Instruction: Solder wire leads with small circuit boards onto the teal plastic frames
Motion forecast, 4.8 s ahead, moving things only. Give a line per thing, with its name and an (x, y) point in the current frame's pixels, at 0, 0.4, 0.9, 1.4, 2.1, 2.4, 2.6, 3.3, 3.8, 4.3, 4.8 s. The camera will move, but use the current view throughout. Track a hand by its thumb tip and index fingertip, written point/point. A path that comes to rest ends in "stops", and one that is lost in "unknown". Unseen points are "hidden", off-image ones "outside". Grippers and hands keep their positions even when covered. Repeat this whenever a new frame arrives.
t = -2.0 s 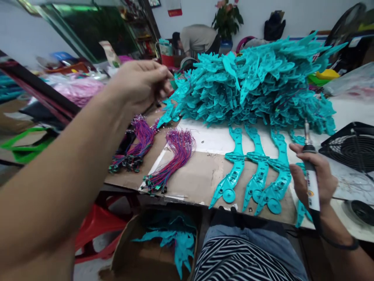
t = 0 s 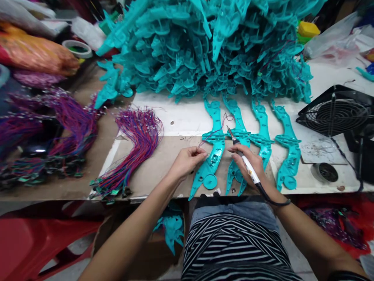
soldering iron: (247, 164) (264, 183) (261, 183) (258, 183) (260, 180) (252, 163) (233, 148) (229, 166) (256, 194) stops
wire lead with circuit board: (204, 142) (210, 144) (211, 144) (211, 144) (211, 143) (212, 142) (211, 144) (207, 144) stops
left hand: (211, 154)/(207, 156) (214, 155)/(212, 156) (216, 154)/(212, 156) (216, 154)/(212, 156) (215, 154)/(211, 156) (214, 154)/(211, 156) (214, 154)/(211, 156) (209, 157)/(211, 157) (208, 162)/(208, 164) stops
right hand: (231, 154)/(227, 148) (240, 169)/(235, 165) (239, 166)/(231, 165) (236, 167)/(229, 165) (240, 167)/(234, 162) (233, 151)/(230, 144) (219, 141)/(215, 130) (214, 154)/(208, 146) (231, 178)/(224, 176) (226, 180)/(220, 179) (229, 178)/(222, 177)

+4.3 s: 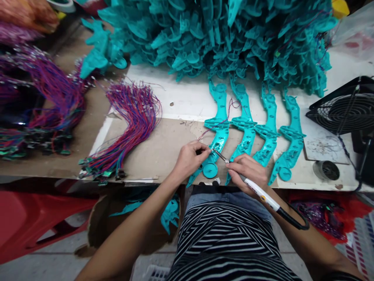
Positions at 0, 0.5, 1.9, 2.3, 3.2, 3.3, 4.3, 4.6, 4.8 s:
soldering iron: (255, 188) (257, 187) (253, 147) (255, 147) (257, 146) (257, 146) (259, 151) stops
teal plastic frame: (219, 131) (219, 131) (202, 131) (201, 132) (201, 127) stops
wire lead with circuit board: (206, 133) (207, 133) (215, 118) (222, 108) (185, 119) (186, 121) (180, 136) stops
left hand: (209, 150)/(210, 153) (209, 151)/(209, 154) (207, 147)/(204, 129) (219, 115)/(214, 113) (183, 143)/(180, 144) (181, 141)/(180, 144) (192, 157)/(181, 141) (123, 149)/(115, 144) (107, 148)/(109, 152)
right hand: (229, 170)/(223, 169) (232, 169)/(225, 167) (241, 140)/(243, 128) (244, 139)/(245, 127) (245, 139)/(245, 127) (245, 138)/(245, 127) (248, 143)/(249, 132) stops

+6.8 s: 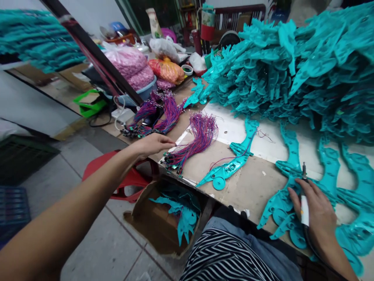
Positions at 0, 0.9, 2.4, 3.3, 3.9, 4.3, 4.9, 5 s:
soldering iron: (304, 208) (304, 207) (304, 207) (300, 208) (297, 203) (365, 203) outside outside
wire lead with circuit board: (180, 144) (186, 153) (168, 135) (180, 42) (236, 86) (308, 142) (312, 190) (311, 190)
left hand: (177, 146)/(175, 147) (187, 156)/(185, 159) (166, 139)/(163, 140) (171, 22)/(172, 31) unknown
right hand: (289, 191)/(295, 179) (289, 191)/(295, 179) (289, 190)/(295, 179) (291, 189)/(293, 180) (291, 185)/(291, 177) (314, 182)/(338, 155) (328, 208)/(334, 192) (339, 211)/(340, 195)

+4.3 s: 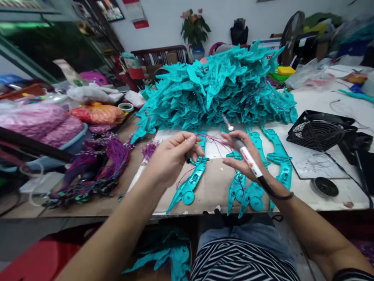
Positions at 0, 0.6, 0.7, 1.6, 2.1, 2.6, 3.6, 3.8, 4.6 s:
soldering iron: (248, 158) (273, 182) (275, 179) (246, 154) (286, 190) (284, 202) (282, 198) (271, 189) (256, 177)
wire lead with circuit board: (207, 138) (227, 165) (226, 165) (228, 163) (234, 163) stops
left hand: (199, 136)/(197, 141) (226, 168)/(226, 160) (221, 166)/(221, 161) (237, 177)/(235, 180) (238, 173)/(238, 175) (238, 177)/(239, 178) (237, 177)/(238, 179) (237, 177)/(238, 179) (240, 171)/(239, 173)
right hand: (224, 160)/(231, 138) (241, 171)/(240, 160) (245, 170)/(244, 160) (235, 150)/(231, 148) (262, 177)/(257, 176) (260, 188)/(255, 186) (259, 187)/(254, 180) (251, 179)/(247, 171) (243, 167)/(238, 160)

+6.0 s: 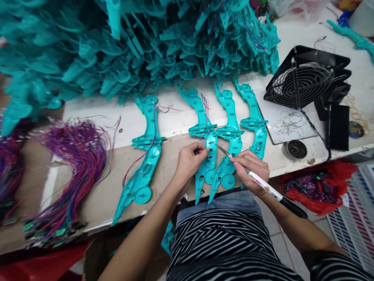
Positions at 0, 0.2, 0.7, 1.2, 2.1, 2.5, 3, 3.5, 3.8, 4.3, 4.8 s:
soldering iron: (261, 183) (262, 180) (251, 154) (244, 154) (227, 164) (227, 164) (227, 164) (227, 164) (226, 165) stops
teal plastic frame: (207, 136) (207, 136) (208, 135) (155, 147) (143, 148) stops
teal plastic frame: (233, 137) (233, 137) (233, 137) (230, 140) (208, 148) (210, 145) (210, 144) (212, 147) stops
wire lead with circuit board: (205, 134) (205, 134) (207, 123) (157, 129) (131, 162) stops
wire lead with circuit board: hidden hidden hidden hidden hidden outside (20, 205) outside hidden hidden hidden
left hand: (209, 149)/(207, 152) (210, 149)/(207, 152) (217, 155)/(208, 138) (162, 171)/(155, 153) (29, 206)/(44, 201) outside/(4, 217) (25, 214)/(41, 210) outside unknown
right hand: (234, 164)/(227, 163) (237, 161)/(230, 158) (236, 144)/(235, 131) (233, 146)/(229, 133) (212, 158)/(210, 141) (212, 158)/(212, 141) (213, 157)/(212, 141) (213, 155)/(211, 142) (213, 156)/(210, 143) stops

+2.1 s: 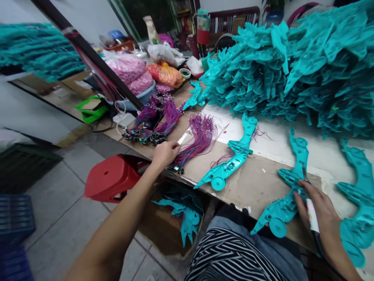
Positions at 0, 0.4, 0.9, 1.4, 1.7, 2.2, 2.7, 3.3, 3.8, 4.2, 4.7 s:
soldering iron: (311, 212) (312, 213) (311, 212) (310, 212) (309, 212) (307, 211) (305, 209) (305, 211) (355, 224) outside (348, 175)
wire lead with circuit board: hidden (180, 142) (184, 145) (175, 126) (170, 69) (175, 66) (159, 34) outside outside (346, 151) (316, 173)
left hand: (179, 147)/(180, 148) (180, 142)/(177, 146) (185, 151)/(183, 152) (174, 115)/(164, 124) (158, 42)/(162, 56) (165, 22)/(161, 51) (152, 22)/(154, 23) outside outside outside/(358, 135) (329, 208)/(296, 201)
right hand: (295, 194)/(298, 179) (296, 195)/(300, 180) (296, 194)/(300, 180) (296, 193)/(298, 180) (296, 193)/(297, 181) (296, 193)/(296, 180) (295, 193)/(293, 180) (295, 193)/(293, 181) (331, 190)/(338, 178) (351, 187)/(358, 171) (332, 163)/(325, 157)

